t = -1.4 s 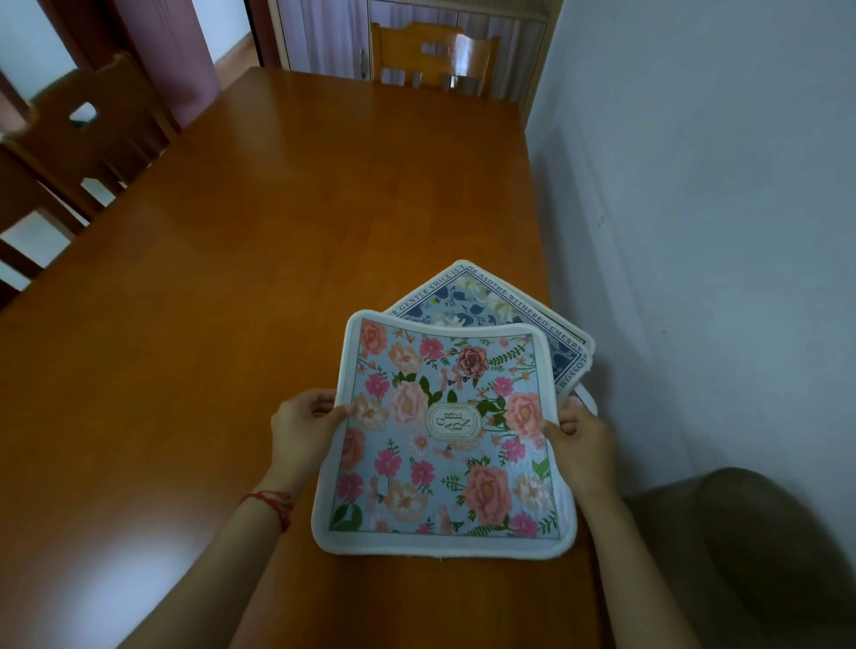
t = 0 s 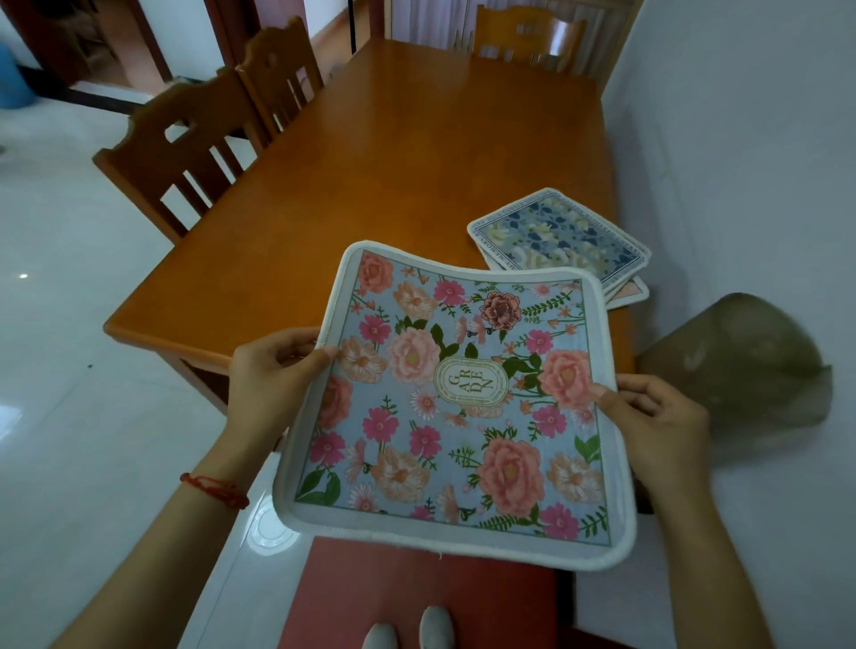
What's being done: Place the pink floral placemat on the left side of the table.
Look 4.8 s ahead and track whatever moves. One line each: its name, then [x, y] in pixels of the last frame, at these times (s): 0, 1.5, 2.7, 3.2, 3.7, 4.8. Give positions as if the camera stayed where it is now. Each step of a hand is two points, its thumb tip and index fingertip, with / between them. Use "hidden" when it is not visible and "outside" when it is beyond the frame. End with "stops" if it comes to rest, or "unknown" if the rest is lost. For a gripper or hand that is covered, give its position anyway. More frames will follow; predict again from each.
pink floral placemat: [459, 399] outside outside outside outside outside
left hand: [332, 339]/[329, 325] outside outside outside outside outside
right hand: [589, 385]/[602, 384] outside outside outside outside [37, 114]/[31, 107]

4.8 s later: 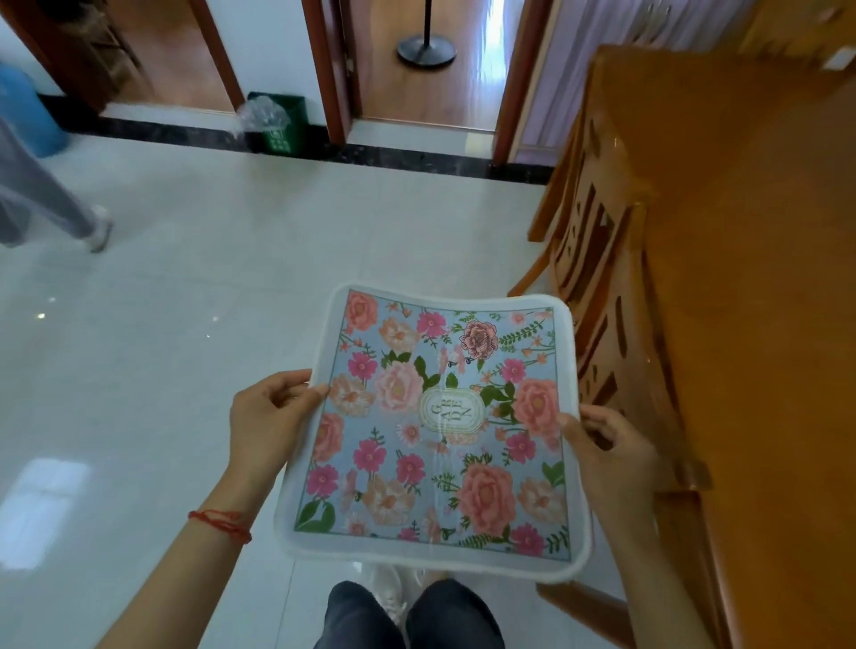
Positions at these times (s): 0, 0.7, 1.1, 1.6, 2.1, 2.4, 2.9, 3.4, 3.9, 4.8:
pink floral placemat: [439, 423] [515, 261] [559, 224] [633, 256] [753, 292] [785, 304] [804, 330] [802, 357] [799, 359] [809, 361]
left hand: [325, 384]/[318, 375] [425, 213]/[419, 209] [494, 162]/[498, 157] [600, 171]/[603, 172] [729, 196]/[733, 195] [769, 213]/[776, 212] [792, 257]/[794, 258] [788, 287]/[790, 288] [775, 284]/[784, 278] [848, 301]/[852, 298]
right hand: [562, 415]/[567, 414] [625, 272]/[631, 266] [658, 272]/[667, 267] [727, 339]/[731, 342] [854, 396]/outside outside outside outside [855, 451]/outside [793, 418]/[815, 460]

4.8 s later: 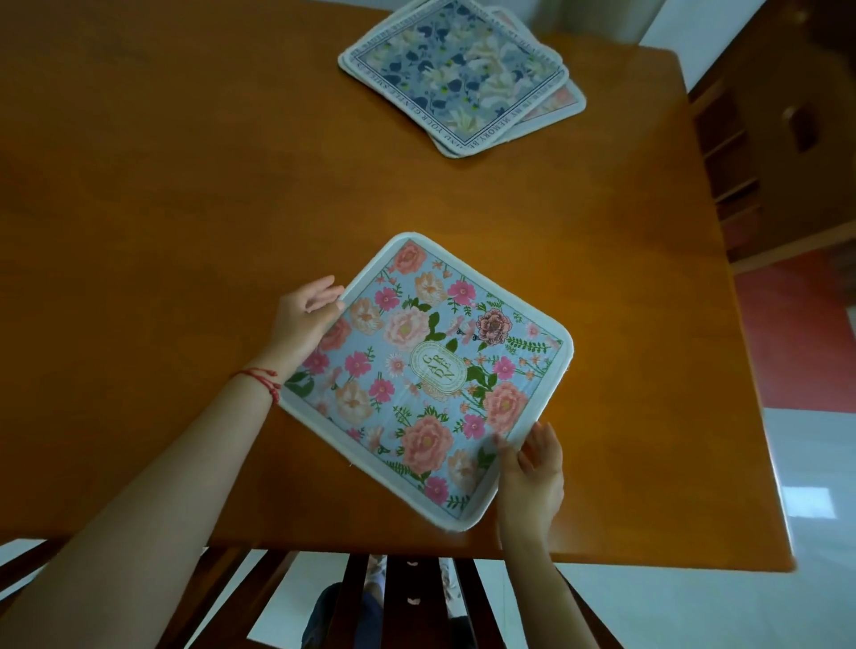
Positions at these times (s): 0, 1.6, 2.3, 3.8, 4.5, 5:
left hand: [344, 296]/[332, 272] [311, 384]/[306, 357] [295, 343]/[284, 326] [304, 381]/[296, 355] [304, 381]/[298, 353] [365, 414]/[359, 377]
right hand: [505, 433]/[542, 416] [537, 355]/[550, 330] [536, 409]/[543, 391] [531, 407]/[543, 384] [534, 408]/[545, 386] [518, 433]/[538, 403]

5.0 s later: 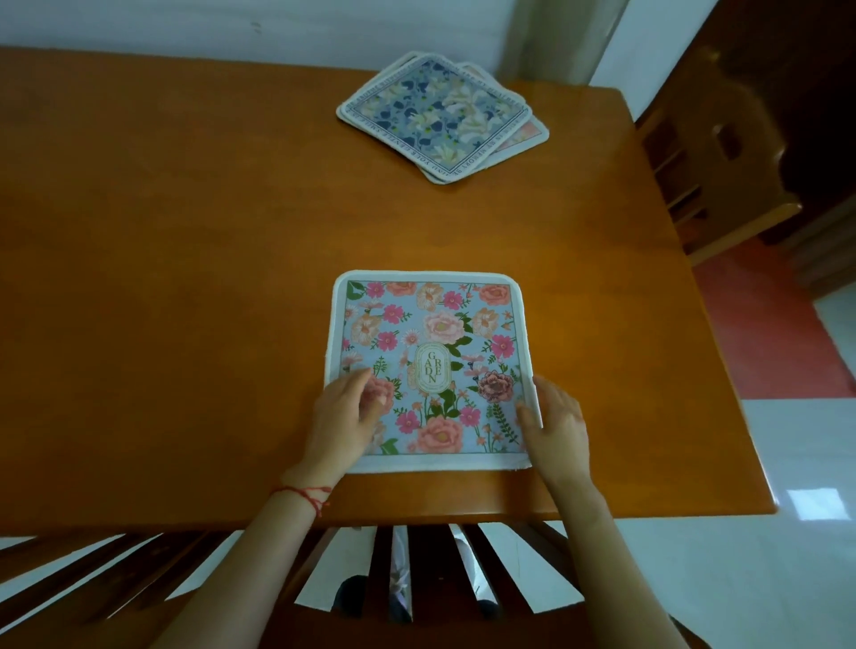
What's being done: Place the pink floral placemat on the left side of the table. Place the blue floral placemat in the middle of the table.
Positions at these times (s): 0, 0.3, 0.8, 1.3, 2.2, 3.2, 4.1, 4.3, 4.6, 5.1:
left hand: [385, 395]/[376, 366] [434, 410]/[422, 369] [580, 494]/[551, 431] outside/[744, 572] outside outside outside outside outside outside
right hand: [518, 401]/[533, 376] [550, 427]/[573, 398] [705, 543]/[731, 511] outside outside outside outside outside outside outside

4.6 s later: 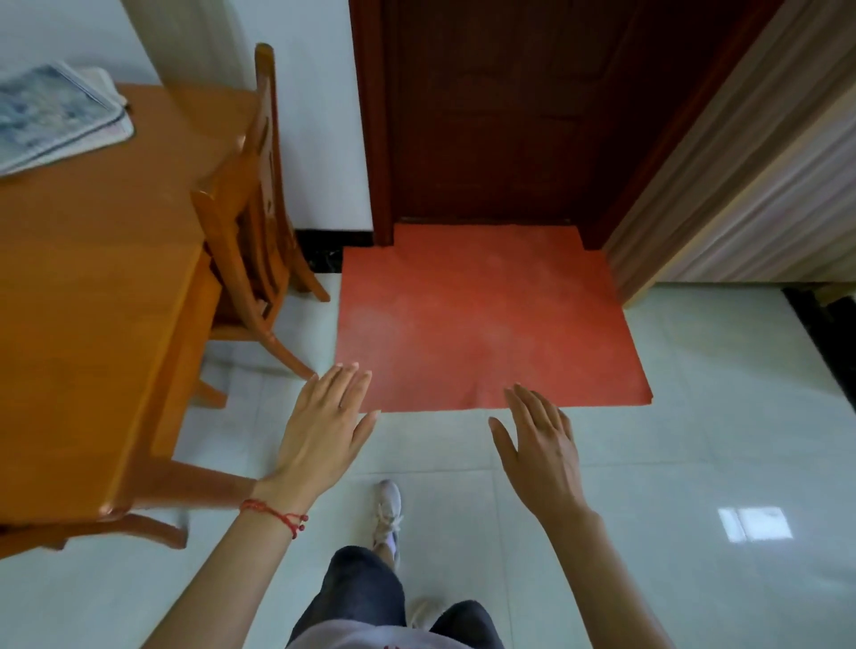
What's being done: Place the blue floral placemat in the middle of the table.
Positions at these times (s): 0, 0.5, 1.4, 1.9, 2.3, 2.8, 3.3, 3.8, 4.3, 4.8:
left hand: [377, 397]/[358, 387] [360, 250]/[345, 256] [343, 95]/[328, 117] [295, 45]/[283, 67] [259, 26]/[245, 53] [198, 38]/[183, 74] [99, 56]/[93, 97] [24, 77]/[6, 112] outside outside
right hand: [496, 408]/[506, 394] [453, 266]/[464, 258] [406, 91]/[412, 92] [347, 34]/[352, 38] [299, 2]/[302, 14] [231, 11]/[219, 15] [140, 13]/[133, 21] [81, 31]/[86, 47] [81, 77]/[75, 72] [82, 86]/[81, 82]

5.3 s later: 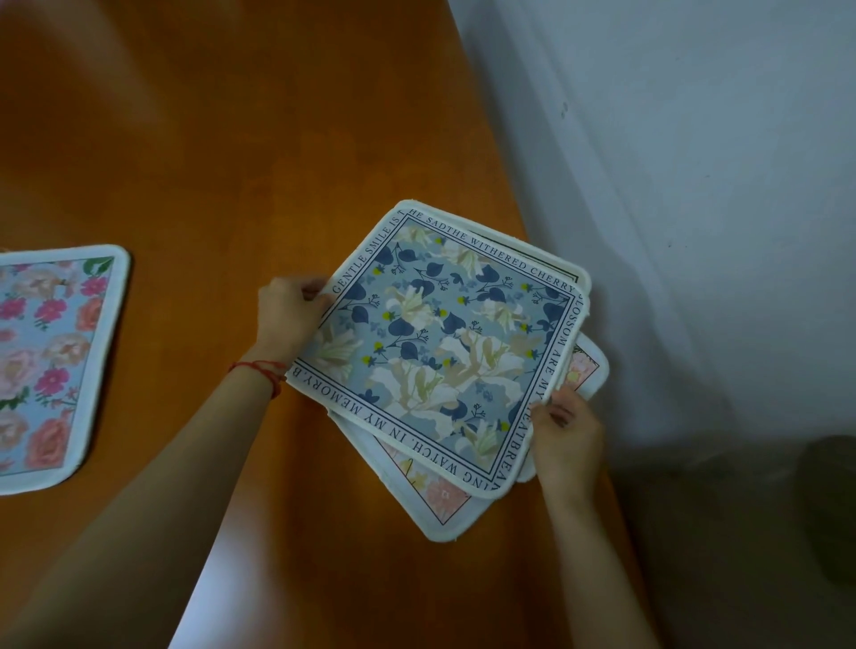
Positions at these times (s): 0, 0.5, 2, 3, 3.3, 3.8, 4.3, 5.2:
blue floral placemat: [441, 343] [430, 358] [408, 436] outside outside outside hidden hidden
left hand: [327, 290]/[324, 274] [313, 327]/[308, 310] [260, 439]/[253, 436] outside outside unknown
right hand: [534, 403]/[539, 386] [541, 396]/[538, 379] [549, 443]/[551, 430] outside outside outside unknown

